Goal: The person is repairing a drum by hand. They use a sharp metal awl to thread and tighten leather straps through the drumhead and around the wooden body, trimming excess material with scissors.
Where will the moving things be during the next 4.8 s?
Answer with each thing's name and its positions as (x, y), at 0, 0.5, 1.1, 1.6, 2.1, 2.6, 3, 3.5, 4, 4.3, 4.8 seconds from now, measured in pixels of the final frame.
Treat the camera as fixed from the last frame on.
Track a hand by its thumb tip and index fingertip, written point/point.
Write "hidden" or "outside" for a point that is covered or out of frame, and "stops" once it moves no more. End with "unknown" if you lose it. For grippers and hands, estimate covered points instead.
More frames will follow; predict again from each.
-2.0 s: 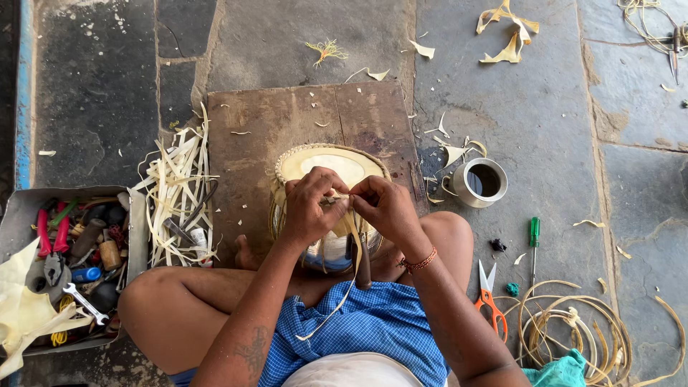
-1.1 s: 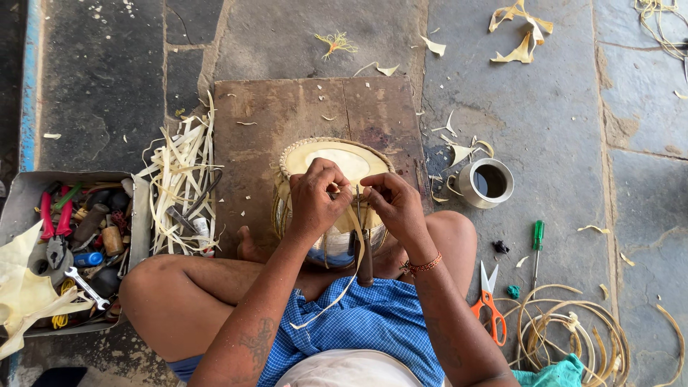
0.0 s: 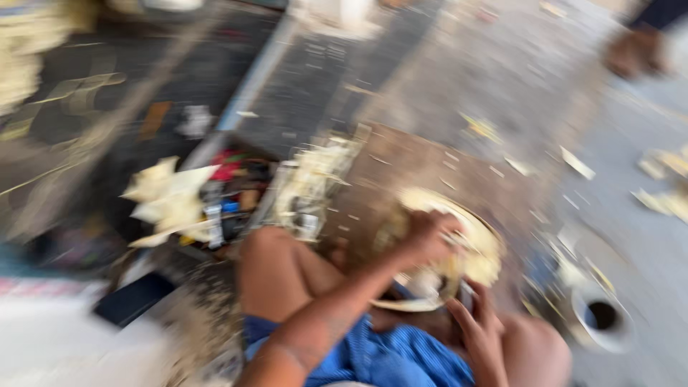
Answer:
small drum with cream hide head: (439, 247) (439, 238) (436, 246) (453, 250) (448, 253) (448, 242) (440, 251) (409, 239) (425, 241) (422, 240) (429, 248)
wooden-handled metal awl: (467, 295) (499, 315) (480, 252) (488, 266) hidden hidden hidden (649, 329) (673, 352) (574, 313) (471, 263)
pale leather strap: (414, 306) (422, 289) (435, 309) (398, 248) (466, 300) (426, 316) (417, 336) (403, 344) (402, 334) (391, 321) (391, 325)
left hand: (464, 250)/(461, 231) (464, 238)/(469, 224) (459, 244)/(457, 236) (475, 258)/(475, 255) (471, 230)/(461, 220) (435, 298)/(430, 286) (419, 304)/(420, 294) (398, 298)/(401, 289) (412, 269)/(416, 263) (414, 272)/(420, 261) (417, 283)/(423, 269)
right hand: (450, 303)/(463, 283) (481, 315)/(487, 308) (468, 248)/(471, 250) (476, 266)/(486, 269) (505, 277)/(510, 273) (512, 273)/(518, 271) (564, 284)/(572, 283) (655, 341)/(684, 341) outside (628, 296)/(636, 293) (503, 238)/(498, 222)

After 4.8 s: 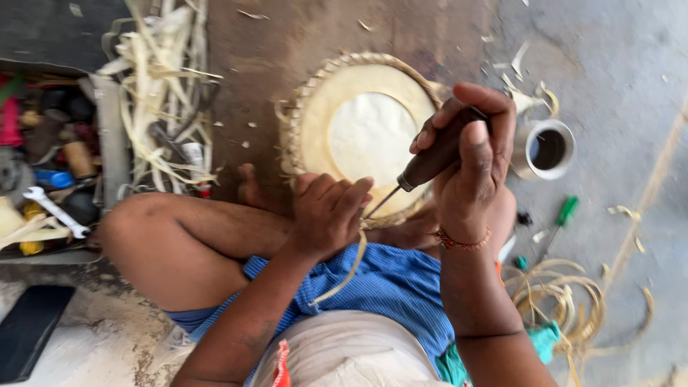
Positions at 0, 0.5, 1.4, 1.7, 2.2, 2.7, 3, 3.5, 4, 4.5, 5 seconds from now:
small drum with cream hide head: (365, 140) (325, 151) (328, 166) (332, 191) (355, 165) (353, 154) stops
wooden-handled metal awl: (430, 161) (375, 124) (350, 164) (350, 164) (350, 164) (350, 164) (350, 164) (350, 164) (350, 164) (360, 166) (362, 152)
pale leather strap: (353, 269) (316, 272) (306, 303) (310, 340) (329, 317) (335, 254) (335, 274) (313, 289) (329, 267) stops
left hand: (366, 199)/(369, 182) (345, 167)/(338, 161) (320, 197)/(318, 189) (316, 248)/(307, 230) (329, 222)/(329, 207) (329, 229)/(329, 236) (320, 227)/(336, 229) (350, 251)/(348, 237) (342, 231)/(342, 226) (342, 218)/(342, 212) (346, 219)/(342, 213)
right hand: (483, 133)/(468, 103) (381, 61)/(368, 71) (382, 169)/(381, 142) (370, 261)/(367, 251) (331, 257)/(334, 253) (350, 271)/(348, 275) (387, 265)/(391, 263) (355, 276)/(352, 266) (392, 239)/(388, 229) (353, 157)/(391, 102) (365, 119)/(373, 75)

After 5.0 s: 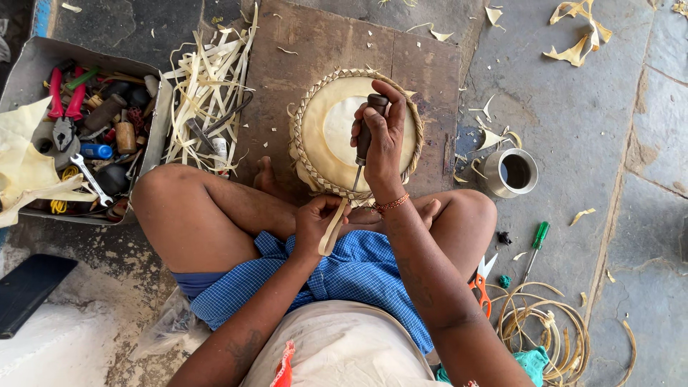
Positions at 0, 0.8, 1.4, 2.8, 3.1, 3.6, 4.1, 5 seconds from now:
small drum with cream hide head: (356, 137) (358, 142) (356, 158) (376, 141) (382, 144) (372, 131) (368, 138) (373, 130)
wooden-handled metal awl: (367, 138) (371, 136) (378, 146) hidden hidden (403, 288) (463, 246) (552, 184)
pale leather strap: (332, 230) (336, 236) (332, 265) (402, 176) (421, 147) (416, 96) stops
left hand: (350, 209)/(347, 205) (351, 212)/(347, 206) (364, 206)/(372, 194) (394, 171)/(398, 153) (388, 179)/(397, 169) (367, 159)/(370, 139) (377, 160)/(363, 154) (368, 158)/(356, 157)
right hand: (369, 112)/(376, 84) (371, 113)/(376, 89) (390, 109)/(391, 91) (401, 163)/(408, 148) (426, 127)/(425, 130) (428, 176)/(439, 170) (383, 283)/(381, 267) (525, 184)/(548, 180)

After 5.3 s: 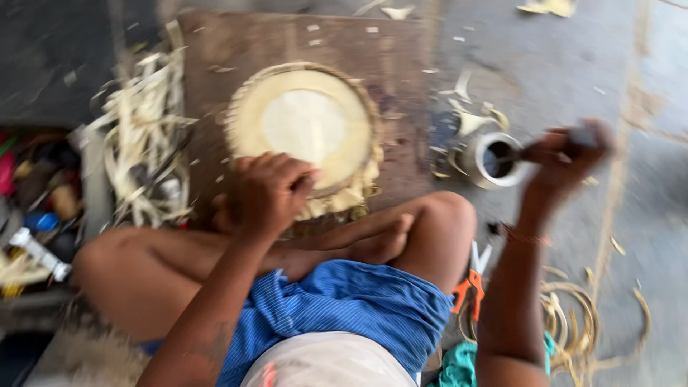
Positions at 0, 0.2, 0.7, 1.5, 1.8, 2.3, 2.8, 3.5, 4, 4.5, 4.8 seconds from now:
small drum with cream hide head: (302, 140) (306, 136) (313, 137) (306, 134) (309, 127) (309, 119) (313, 113) (334, 170) stops
wooden-handled metal awl: (543, 151) (494, 132) (294, 94) (262, 111) (280, 100) (338, 86) (325, 80) (329, 190) (355, 174) (347, 172) (353, 207)
pale leather strap: hidden hidden hidden hidden hidden hidden hidden hidden (176, 106) (179, 135) (213, 202)
left hand: (316, 177)/(307, 176) (316, 176)/(305, 175) (311, 178)/(303, 177) (287, 166)/(288, 157) (291, 149)/(292, 147) (278, 106)/(281, 92) (275, 86)/(283, 82) (212, 163)/(215, 166) (187, 122)/(183, 121) (153, 109)/(139, 103) (172, 184)/(161, 156)
right hand: (557, 133)/(586, 127) (537, 117)/(566, 84) (364, 65)/(343, 69) (280, 43)/(276, 66) (272, 27)/(270, 52) (346, 1)/(331, 5) (318, 3)/(319, 4) (321, 154)/(333, 128) (345, 187)/(369, 152) (350, 184)/(358, 155) (343, 199)/(357, 182)

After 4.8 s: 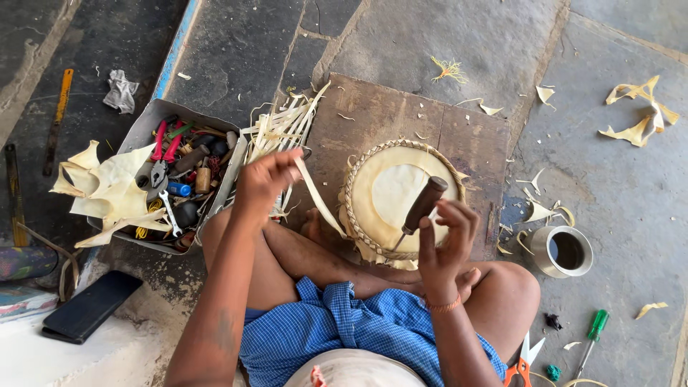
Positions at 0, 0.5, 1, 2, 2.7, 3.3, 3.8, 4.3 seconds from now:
pale leather strap: (317, 196) (412, 299) (625, 291) (554, 273) (399, 354) (371, 332) (379, 343) (379, 349)
left hand: (298, 173)/(299, 152) (402, 321)/(406, 307) (426, 376)/(424, 362) (447, 335)/(447, 322) (394, 317)/(395, 313) (371, 282)/(369, 279) (379, 288)/(380, 283) (384, 286)/(384, 283)
right hand: (424, 217)/(440, 205) (440, 304)/(432, 288) (624, 327)/(625, 322) (562, 306)/(567, 299) (394, 310)/(406, 311) (391, 293)/(397, 279) (394, 290)/(397, 290) (394, 286)/(401, 282)

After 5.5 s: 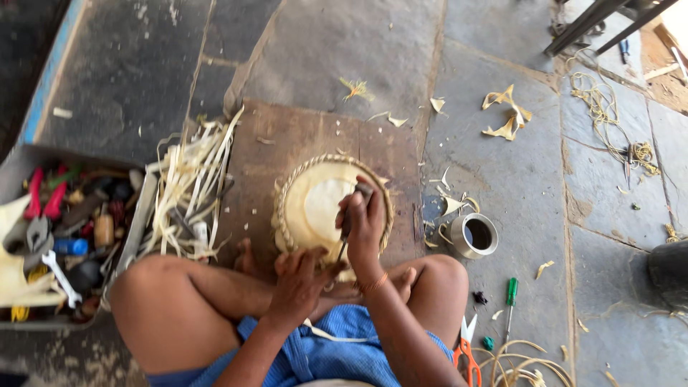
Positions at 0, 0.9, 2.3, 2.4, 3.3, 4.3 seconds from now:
small drum with cream hide head: (331, 213) (331, 212) (325, 208) (325, 208) (325, 208) (318, 207)
wooden-handled metal awl: (350, 218) hidden (398, 219) (398, 219) (398, 219) (424, 220)
pale leather strap: (331, 336) (332, 300) (369, 299) (395, 287) (351, 208) (351, 208)
left hand: (332, 283)/(340, 264) (320, 280)/(306, 260) (321, 279)/(320, 287) (321, 272)/(320, 280) (316, 280)/(315, 275) (332, 271)/(320, 255)
right hand: (354, 198)/(355, 181) (379, 220)/(377, 211) (359, 250)/(346, 247) (355, 242)/(350, 241) (398, 192)/(401, 191) (425, 207)/(448, 180)

